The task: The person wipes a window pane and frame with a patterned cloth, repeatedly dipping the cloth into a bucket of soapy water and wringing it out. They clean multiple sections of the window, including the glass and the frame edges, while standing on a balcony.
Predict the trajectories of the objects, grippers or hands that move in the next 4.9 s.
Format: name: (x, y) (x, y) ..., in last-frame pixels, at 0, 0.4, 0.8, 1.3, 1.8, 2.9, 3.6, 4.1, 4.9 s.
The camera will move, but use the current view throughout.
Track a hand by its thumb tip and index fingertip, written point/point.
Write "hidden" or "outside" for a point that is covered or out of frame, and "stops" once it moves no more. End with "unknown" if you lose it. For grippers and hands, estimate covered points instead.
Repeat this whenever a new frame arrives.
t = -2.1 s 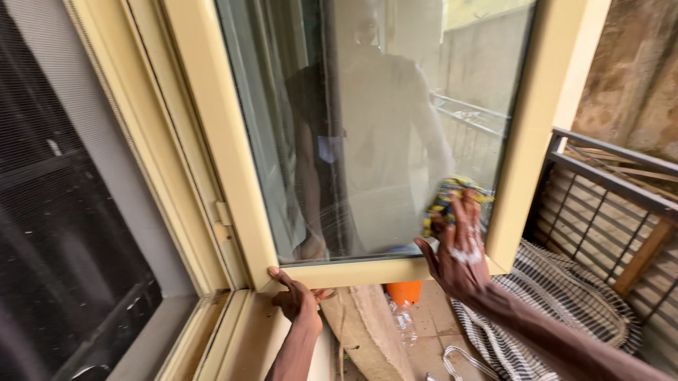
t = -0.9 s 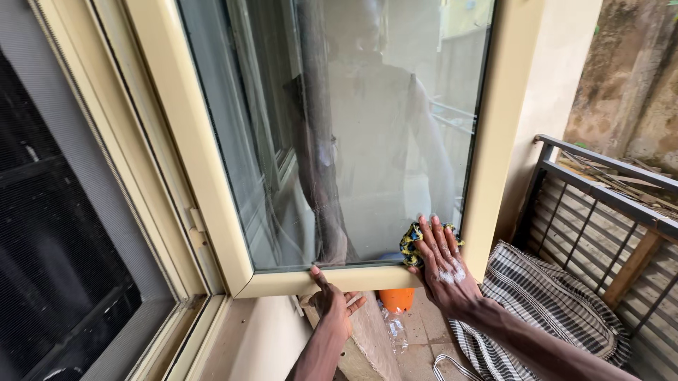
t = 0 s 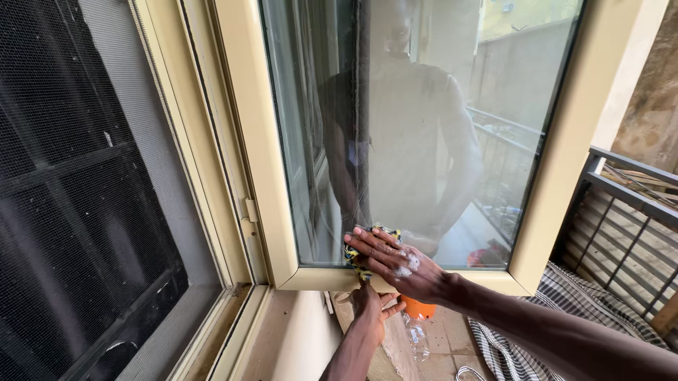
yellow leopard-print cloth: (370, 252) (388, 227) (415, 214) (496, 176) (493, 193) (493, 194) (494, 241) (526, 132) (503, 199)
left hand: (371, 271)/(385, 273) (411, 281)/(390, 243) (461, 249)/(420, 213) (536, 215)/(519, 168) (506, 227)/(526, 188) (502, 230)/(525, 187) (484, 265)/(525, 234) (532, 174)/(563, 124) (512, 237)/(537, 191)
right hand: (374, 271)/(359, 253) (401, 229)/(403, 222) (441, 214)/(423, 204) (574, 140)/(602, 134) (582, 100)/(551, 149) (596, 97)/(559, 150) (597, 104)/(558, 133) (603, 106)/(563, 152) (601, 111)/(558, 159)

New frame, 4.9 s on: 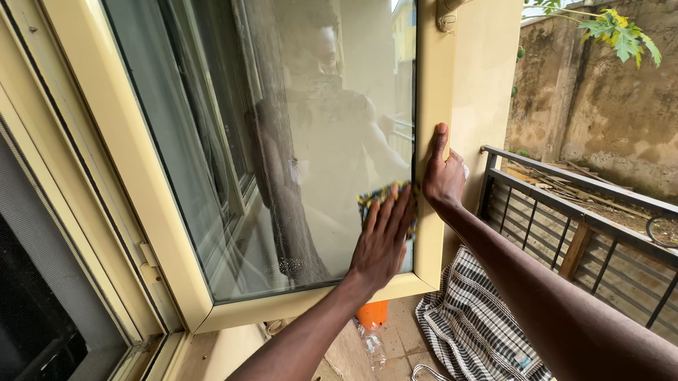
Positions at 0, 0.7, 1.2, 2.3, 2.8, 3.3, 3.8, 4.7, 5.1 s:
yellow leopard-print cloth: (387, 210) (220, 219) (367, 205) (343, 193) (374, 75) (375, 195) (371, 76) outside (362, 106)
left hand: (402, 243)/(410, 200) (249, 218)/(205, 203) (378, 230)/(384, 191) (368, 217)/(363, 177) (395, 110)/(399, 50) (388, 222)/(400, 181) (395, 117)/(390, 58) (390, 50)/outside (376, 147)/(388, 95)
right hand: (443, 126)/(429, 168) (453, 131)/(454, 158) (437, 131)/(453, 146) (428, 137)/(429, 157) (432, 137)/(423, 161) (403, 102)/(440, 96) (391, 3)/outside outside outside

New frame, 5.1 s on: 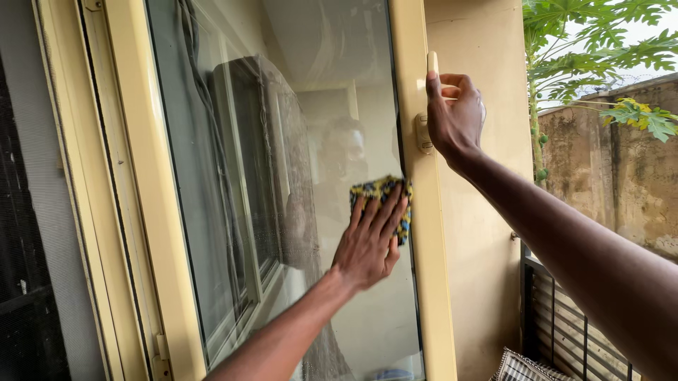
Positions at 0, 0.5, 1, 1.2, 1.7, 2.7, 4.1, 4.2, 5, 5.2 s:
yellow leopard-print cloth: (381, 207) (371, 186) (384, 211) (387, 165) (260, 267) (252, 212) (227, 166) (248, 254) (209, 86) (206, 83)
left hand: (394, 242)/(402, 199) (391, 223)/(394, 185) (365, 192)/(389, 203) (352, 170)/(368, 183) (217, 184)/(200, 166) (206, 186)/(184, 194) (181, 170)/(188, 198) (171, 159)/(182, 196) (147, 113)/(163, 138) (158, 109)/(167, 127)
right hand: (429, 73)/(443, 83) (401, 188)/(428, 153) (372, 209)/(414, 184) (372, 184)/(391, 140) (256, 303)/(246, 254) (255, 213)/(217, 200) (224, 198)/(183, 164) (253, 263)/(210, 262) (228, 96)/(192, 99) (225, 91)/(190, 86)

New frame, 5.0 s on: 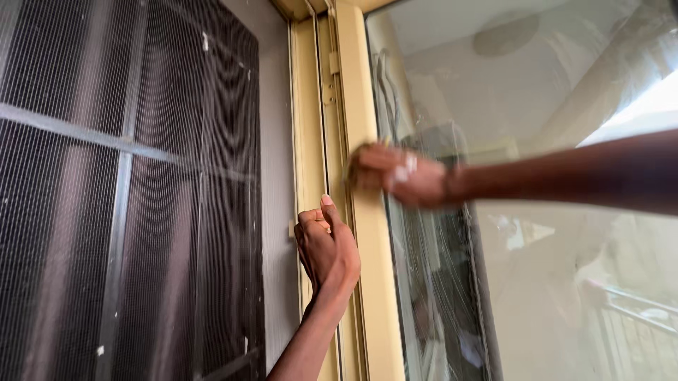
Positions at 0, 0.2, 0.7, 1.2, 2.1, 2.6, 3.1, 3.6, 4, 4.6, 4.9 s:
yellow leopard-print cloth: (373, 167) (366, 165) (378, 73) (456, 81) (487, 61) (531, 318) (471, 73) (396, 208) (364, 45) (354, 124) (353, 46)
left hand: (327, 195)/(329, 219) (340, 191)/(337, 208) (362, 191)/(355, 202) (412, 190)/(395, 199) (444, 210)/(421, 204) (458, 210)/(433, 204) (443, 218)/(420, 209) (392, 206)/(373, 201) (365, 194)/(349, 187) (345, 189)/(328, 181) (353, 181)/(335, 174)
right hand: (391, 177)/(355, 180) (382, 172)/(350, 168) (371, 111)/(365, 102) (474, 106)/(442, 88) (516, 74)/(488, 78) (570, 347)/(537, 337) (496, 79)/(462, 67) (413, 250)/(388, 219) (365, 75)/(353, 50) (361, 148)/(349, 136) (347, 71)/(338, 56)

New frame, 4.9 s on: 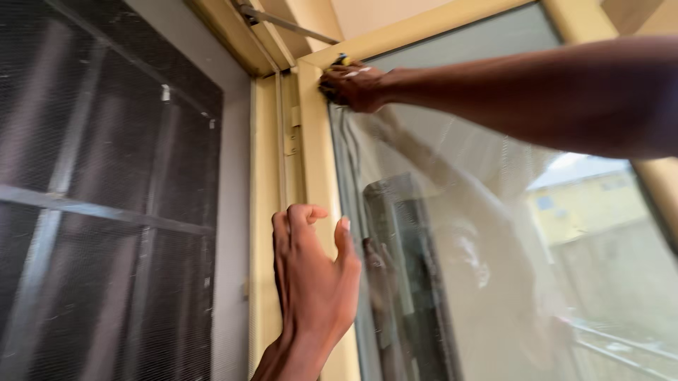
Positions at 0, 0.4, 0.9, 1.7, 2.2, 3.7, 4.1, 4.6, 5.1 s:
yellow leopard-print cloth: (338, 78) (408, 77) (489, 66) outside outside hidden hidden hidden hidden
left hand: (342, 226)/(321, 217) (417, 223)/(396, 212) (516, 225)/(484, 214) outside/(634, 303) outside unknown
right hand: (331, 103)/(322, 89) (408, 95)/(390, 70) (487, 88)/(475, 50) outside unknown

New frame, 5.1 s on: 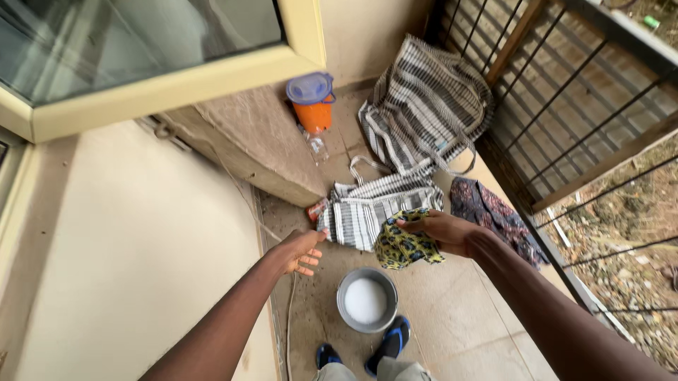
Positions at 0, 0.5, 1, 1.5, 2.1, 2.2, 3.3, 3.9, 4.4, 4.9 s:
yellow leopard-print cloth: (406, 239) (386, 277) (371, 299) (367, 310) (371, 303) (372, 303) (377, 292) (371, 282) stops
left hand: (327, 230)/(319, 237) (346, 294)/(333, 300) (345, 301)/(331, 299) (339, 287)/(334, 291) (342, 286)/(335, 290) (344, 285)/(336, 290) (346, 279)/(331, 286) (345, 275)/(332, 283) (344, 272)/(333, 280) (347, 272)/(337, 279)
right hand: (401, 224)/(401, 240) (393, 279)/(396, 284) (380, 303)/(378, 277) (361, 311)/(364, 302) (360, 307)/(363, 302) (359, 307)/(362, 305) (372, 277)/(373, 289) (365, 273)/(363, 277) (367, 268)/(362, 276) (369, 268)/(369, 278)

